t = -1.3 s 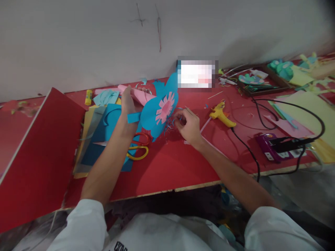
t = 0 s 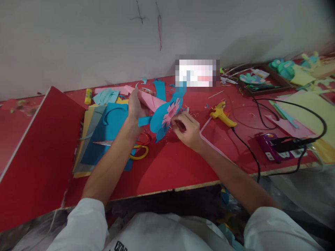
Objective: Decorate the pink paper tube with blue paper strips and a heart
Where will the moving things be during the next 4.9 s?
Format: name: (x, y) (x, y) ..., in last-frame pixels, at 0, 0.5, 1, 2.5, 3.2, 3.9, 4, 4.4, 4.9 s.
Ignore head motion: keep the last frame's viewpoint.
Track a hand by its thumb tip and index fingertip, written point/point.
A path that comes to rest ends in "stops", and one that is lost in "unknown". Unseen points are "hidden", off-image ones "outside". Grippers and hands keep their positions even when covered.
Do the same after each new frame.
pink paper tube with blue paper cutout: (156, 105) (149, 100) (158, 108) (159, 104) (155, 100) (157, 103) stops
left hand: (138, 83)/(140, 90) (125, 68)/(129, 75) (167, 86)/(157, 79) (165, 88)/(162, 83) (163, 89)/(160, 87) (144, 77)/(141, 67) (129, 56)/(130, 57) (140, 104)/(141, 103) (149, 129)/(154, 129)
right hand: (173, 121)/(171, 124) (172, 120)/(184, 131) (185, 113)/(193, 126) (197, 101)/(190, 107) (155, 145)/(165, 153) (166, 130)/(172, 140) (166, 130)/(172, 141) (164, 136)/(174, 145) (178, 120)/(173, 119)

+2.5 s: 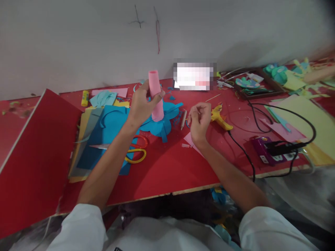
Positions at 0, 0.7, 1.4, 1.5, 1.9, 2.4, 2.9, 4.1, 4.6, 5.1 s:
slim white craft knife: (184, 120) (184, 120) (184, 120) (184, 120) (184, 120) (184, 120) (184, 120) (184, 116) (174, 111) (169, 123)
left hand: (164, 92)/(160, 88) (161, 94)/(158, 91) (142, 83)/(139, 73) (127, 62)/(128, 63) (138, 108)/(140, 107) (147, 133)/(152, 133) (149, 136)/(153, 135) (158, 137)/(158, 135) (157, 136)/(159, 130) (157, 136)/(159, 131)
right hand: (195, 106)/(188, 111) (153, 149)/(163, 157) (164, 134)/(170, 145) (165, 135)/(170, 145) (162, 140)/(172, 149) (176, 124)/(171, 123) (196, 110)/(188, 110) (182, 120)/(186, 122) (167, 114)/(172, 116) (162, 124)/(164, 124)

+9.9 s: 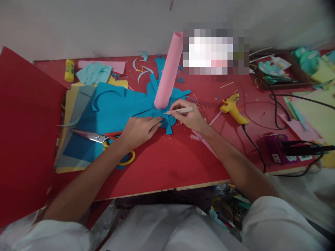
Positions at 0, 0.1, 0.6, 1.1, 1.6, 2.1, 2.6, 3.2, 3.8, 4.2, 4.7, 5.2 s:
slim white craft knife: (179, 111) (179, 111) (178, 112) (177, 117) (176, 117) (179, 110) (179, 114) (178, 116) (178, 117) (178, 116) (181, 109) (178, 109)
left hand: (159, 124)/(162, 119) (159, 124)/(162, 120) (160, 125)/(162, 120) (158, 121)/(157, 122) (156, 120)/(156, 123) (155, 118)/(154, 117) (156, 119)/(155, 117) (154, 120)/(157, 120) (154, 120)/(157, 121) (154, 119)/(157, 120) (157, 120)/(158, 120) (159, 124)/(163, 119)
right hand: (170, 111)/(171, 112) (169, 112)/(171, 114) (168, 113)/(172, 115) (167, 122)/(166, 120) (168, 123)/(165, 121) (172, 113)/(169, 111) (171, 119)/(166, 116) (170, 123)/(163, 118) (170, 124)/(163, 118) (171, 123)/(164, 117) (173, 113)/(171, 110) (168, 112)/(170, 112)

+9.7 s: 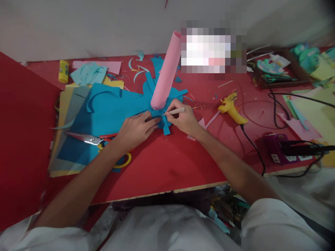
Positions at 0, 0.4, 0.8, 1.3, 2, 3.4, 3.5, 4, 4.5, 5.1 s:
slim white craft knife: (175, 112) (176, 108) (174, 109) (177, 109) (173, 116) (172, 116) (172, 116) (170, 117) (164, 118) (163, 119)
left hand: (156, 125)/(160, 119) (156, 125)/(160, 120) (156, 125)/(160, 120) (155, 123)/(156, 117) (150, 121)/(153, 122) (149, 120)/(153, 121) stops
right hand: (165, 113)/(170, 114) (166, 109)/(166, 111) (166, 115)/(167, 114) (167, 113)/(166, 113) (167, 120)/(160, 119) (168, 117)/(161, 117) (168, 118)/(160, 117) (168, 122)/(161, 116) (166, 116)/(163, 116) (166, 115)/(163, 117)

